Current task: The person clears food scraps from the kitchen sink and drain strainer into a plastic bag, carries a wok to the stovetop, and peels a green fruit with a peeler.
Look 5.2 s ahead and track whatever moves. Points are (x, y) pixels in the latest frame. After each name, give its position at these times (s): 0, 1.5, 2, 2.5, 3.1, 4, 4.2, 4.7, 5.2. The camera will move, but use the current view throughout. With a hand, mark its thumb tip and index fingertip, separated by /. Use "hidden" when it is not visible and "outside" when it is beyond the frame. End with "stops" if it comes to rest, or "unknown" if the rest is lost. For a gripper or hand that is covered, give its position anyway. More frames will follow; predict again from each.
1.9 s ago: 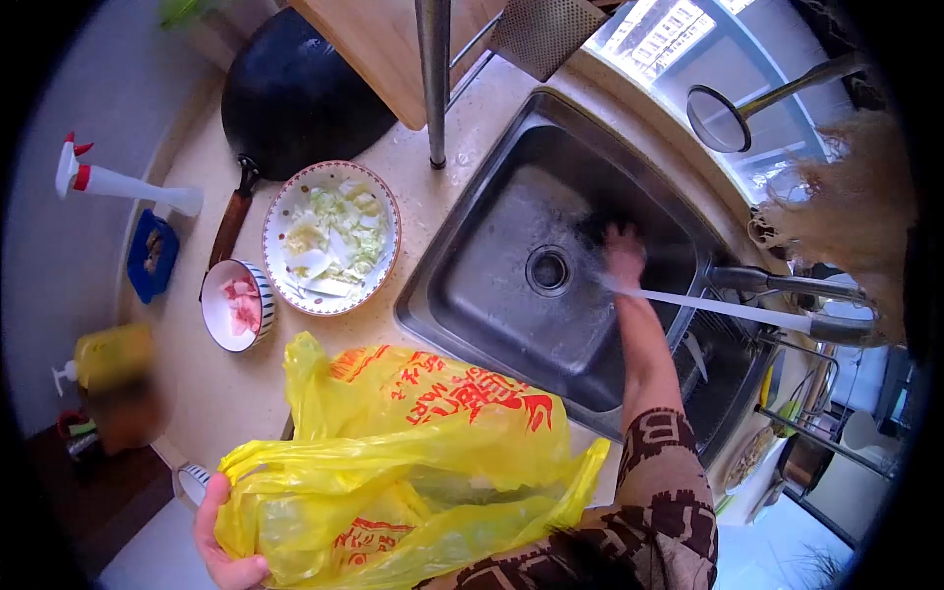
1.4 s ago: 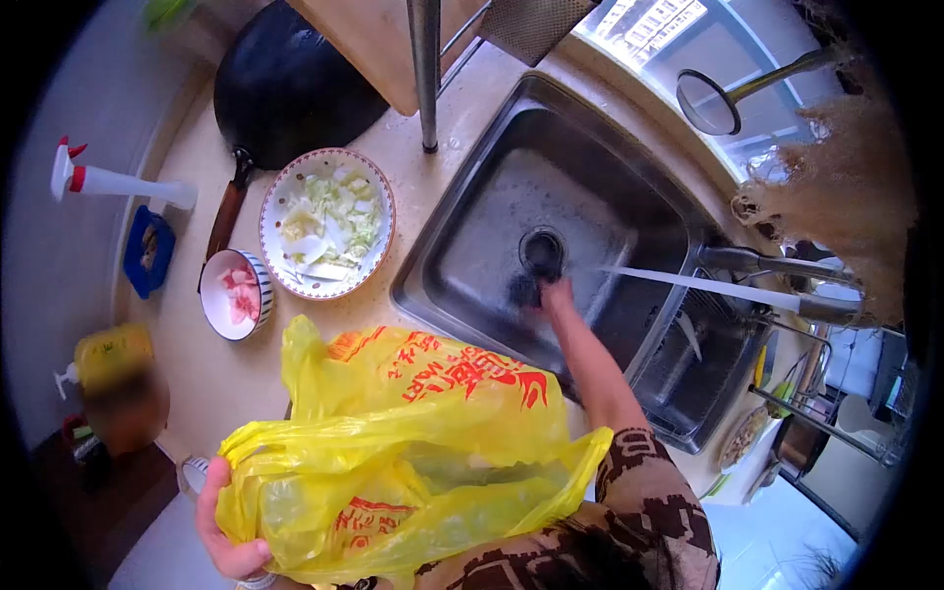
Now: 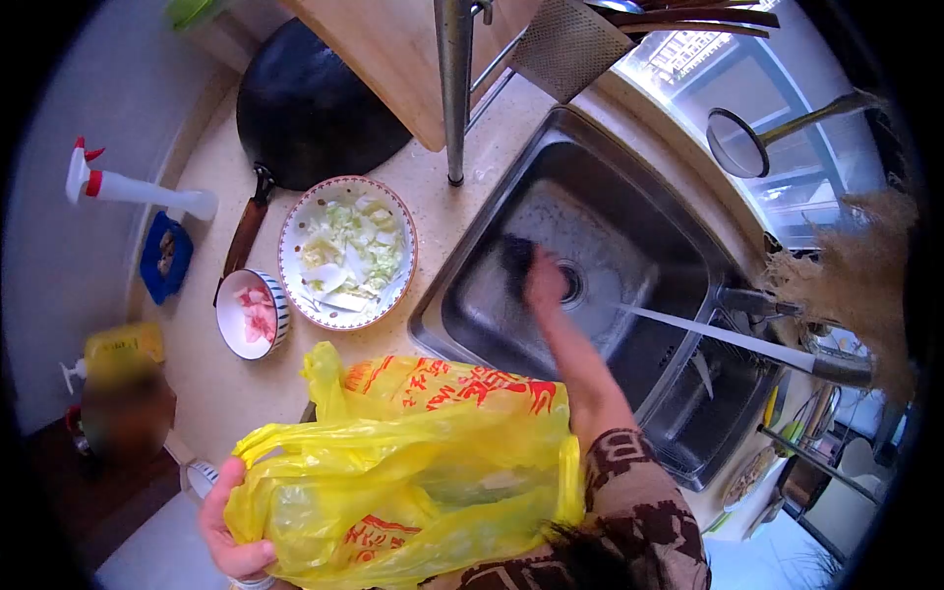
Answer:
yellow plastic bag: (406, 472) (420, 476) (406, 493) (422, 496) (418, 492) (422, 478) (415, 469) (426, 501) (437, 490)
steel wool scrubber: (518, 258) (617, 249) (575, 349) (513, 347) (569, 372) (611, 252) (539, 200) (565, 286) (479, 257)
left hand: (271, 553)/(229, 456) (279, 544)/(233, 466) (268, 568)/(222, 490) (271, 563)/(226, 478) (264, 532)/(211, 462) (271, 533)/(227, 462) (282, 538)/(236, 470) (289, 581)/(238, 490) (309, 577)/(256, 493)
right hand: (530, 268)/(534, 257) (626, 267)/(632, 254) (563, 367)/(567, 368) (530, 369)/(528, 370) (583, 386)/(585, 388) (599, 257)/(623, 255) (530, 219)/(553, 194) (590, 305)/(594, 290) (486, 281)/(501, 244)

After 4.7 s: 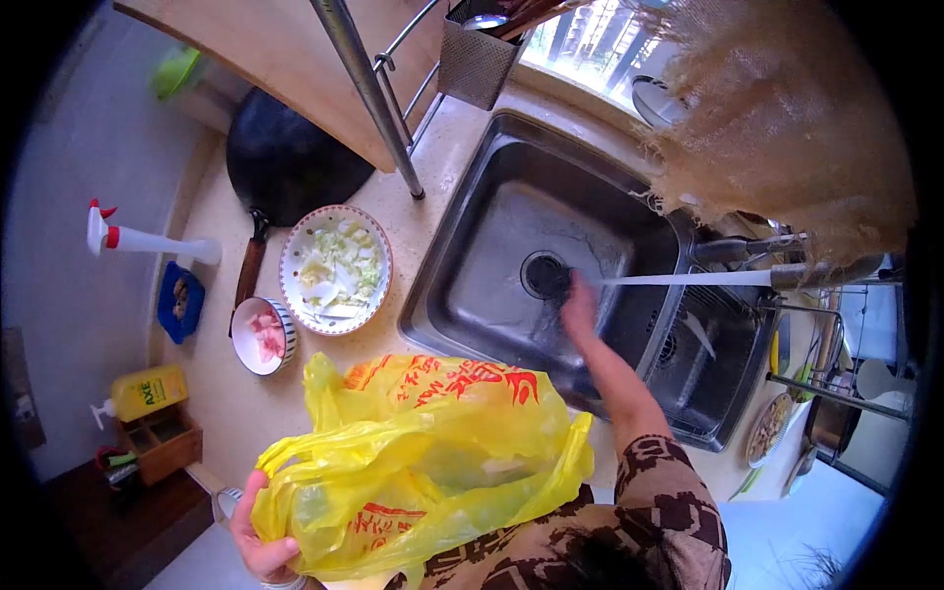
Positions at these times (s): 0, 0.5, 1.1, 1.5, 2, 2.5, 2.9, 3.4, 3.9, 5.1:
yellow plastic bag: (420, 465) (432, 457) (446, 463) (461, 476) (468, 485) (467, 487) (480, 482) (476, 484) (460, 468) hidden
steel wool scrubber: (550, 279) (464, 266) (570, 335) (598, 274) (605, 287) (615, 307) (683, 386) stops
left hand: (300, 547)/(256, 467) (318, 543)/(271, 471) (319, 543)/(273, 457) (332, 567)/(279, 467) (337, 571)/(283, 469) (336, 573)/(281, 468) (344, 569)/(294, 461) (353, 578)/(307, 471) (345, 570)/(300, 475) unknown
right hand: (571, 289)/(573, 274) (470, 283)/(478, 247) (595, 330)/(587, 331) (635, 271)/(607, 271) (640, 298)/(630, 289) (644, 316)/(641, 307) (722, 355)/(740, 337) (750, 277)/(761, 250) (581, 306)/(603, 285) (526, 309)/(536, 282)

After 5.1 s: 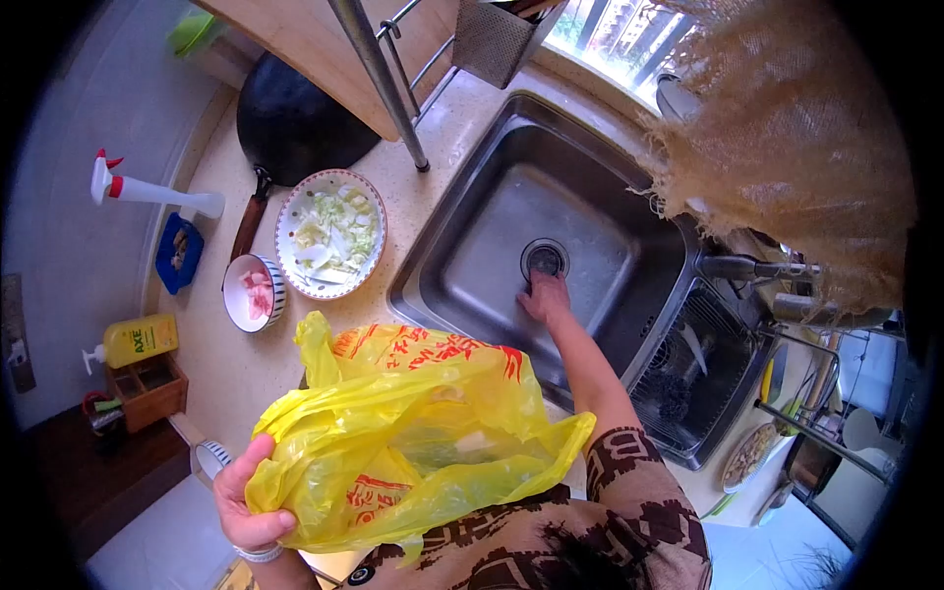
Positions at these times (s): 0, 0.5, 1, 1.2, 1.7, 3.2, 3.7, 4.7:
yellow plastic bag: hidden hidden (408, 428) (407, 427) (405, 424) (412, 439) (417, 460) (317, 572)
metal drain strainer: (544, 261) (544, 261) (545, 263) (544, 261) (545, 262) (579, 301) (583, 291) (426, 438)
right hand: (522, 295)/(536, 269) (522, 294)/(535, 270) (529, 288)/(536, 279) (531, 286)/(537, 277) (526, 286)/(535, 274) (564, 317)/(597, 291) (571, 308)/(604, 271) (437, 451)/(413, 409)

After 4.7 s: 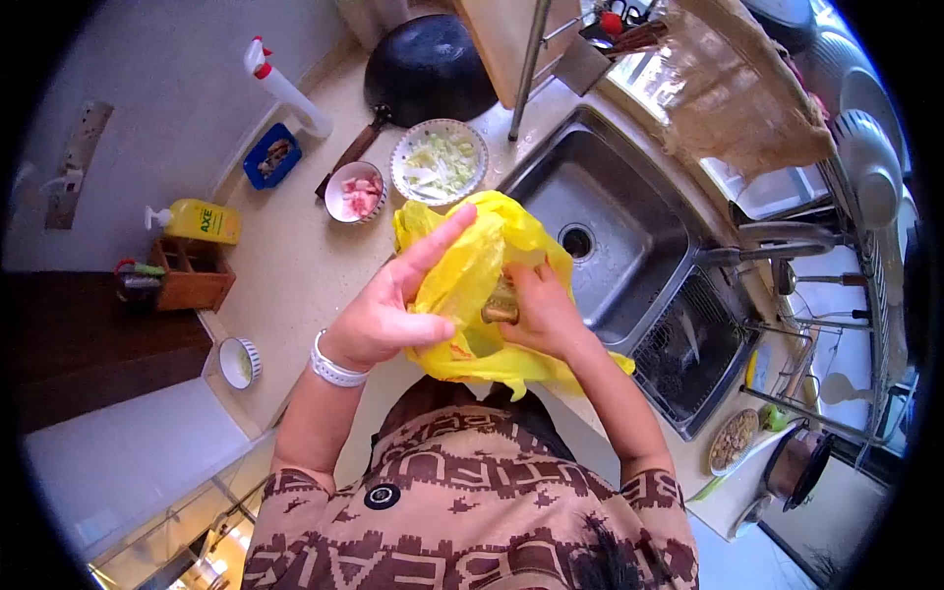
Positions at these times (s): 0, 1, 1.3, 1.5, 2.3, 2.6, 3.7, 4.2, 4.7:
yellow plastic bag: (479, 288) (510, 321) (511, 312) (507, 310) (500, 315) (506, 324) (489, 320) (491, 302) (466, 294)
metal drain strainer: (501, 305) (551, 345) (558, 342) (568, 343) (589, 327) (612, 276) (575, 242) stops
left hand: (455, 331)/(472, 210) (491, 364)/(515, 260) (493, 349)/(517, 248) (493, 347)/(514, 247) (469, 347)/(489, 250) (444, 350)/(464, 259) (447, 350)/(427, 268) (451, 334)/(471, 236) (324, 356)/(318, 237)
right hand: (513, 310)/(508, 264) (550, 362)/(568, 326) (553, 362)/(574, 331) (561, 360)/(590, 326) (596, 345)/(614, 295) (610, 275)/(622, 262) (594, 252)/(597, 251) (545, 347)/(539, 330) (631, 341)/(625, 342)

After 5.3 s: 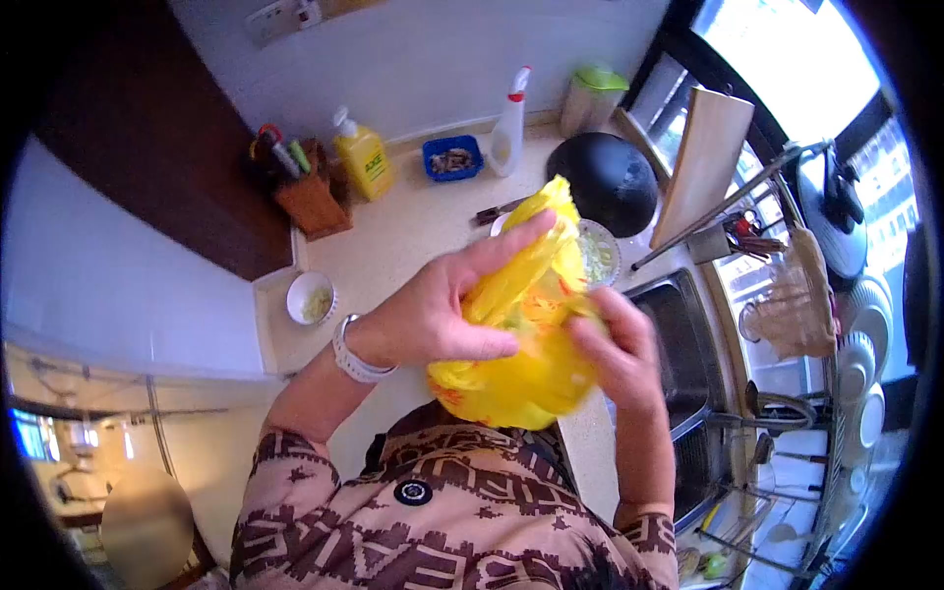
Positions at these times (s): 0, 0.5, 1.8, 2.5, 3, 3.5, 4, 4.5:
yellow plastic bag: (519, 324) (371, 158) (368, 205) stops
left hand: (508, 336)/(553, 217) (378, 126)/(390, 98) (571, 318)/(577, 300) (732, 373)/(733, 383) (704, 378)/(708, 388) (686, 387)/(685, 383) (690, 386)/(688, 383) (556, 197)/(557, 190)
right hand: (572, 318)/(565, 314) (401, 192)/(421, 140) (710, 441)/(704, 437) (747, 437)/(741, 440) (701, 378)/(706, 377) (732, 434)/(737, 433) (692, 392)/(693, 386) (632, 375)/(635, 367)

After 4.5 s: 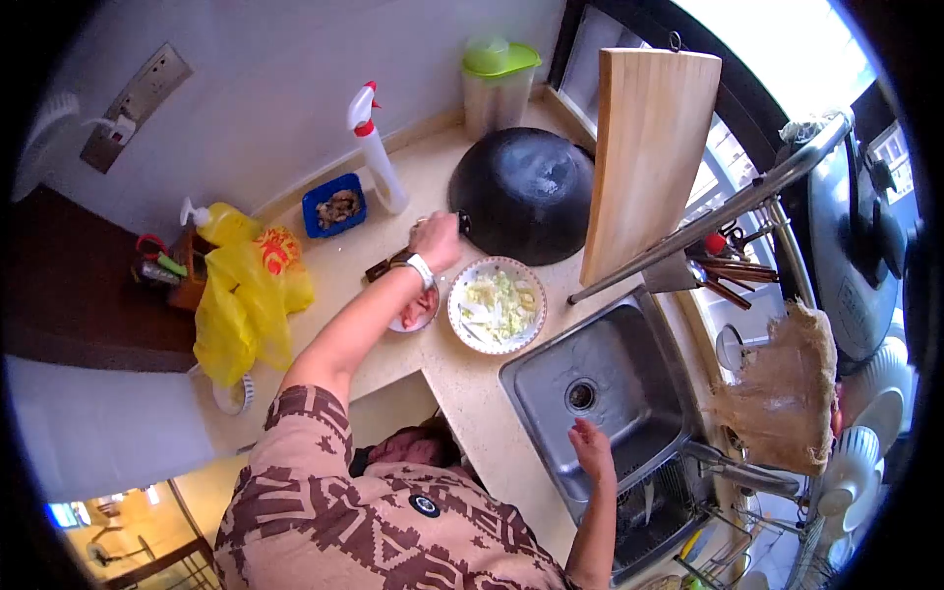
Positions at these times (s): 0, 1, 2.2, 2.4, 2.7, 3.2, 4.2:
black wok with wooden handle: (524, 195) (525, 190) (471, 224) (468, 232) (456, 245) (351, 443) outside
left hand: (448, 240)/(450, 229) (447, 221)/(448, 214) (355, 282)/(347, 273) (346, 307)/(340, 299) (333, 357)/(329, 358) (320, 566)/(322, 561) outside
right hand: (573, 433)/(579, 420) (534, 388)/(537, 378) (521, 336)/(516, 332) (519, 343)/(513, 341) (521, 383)/(519, 375) (545, 400)/(536, 373) (181, 551)/(184, 549)

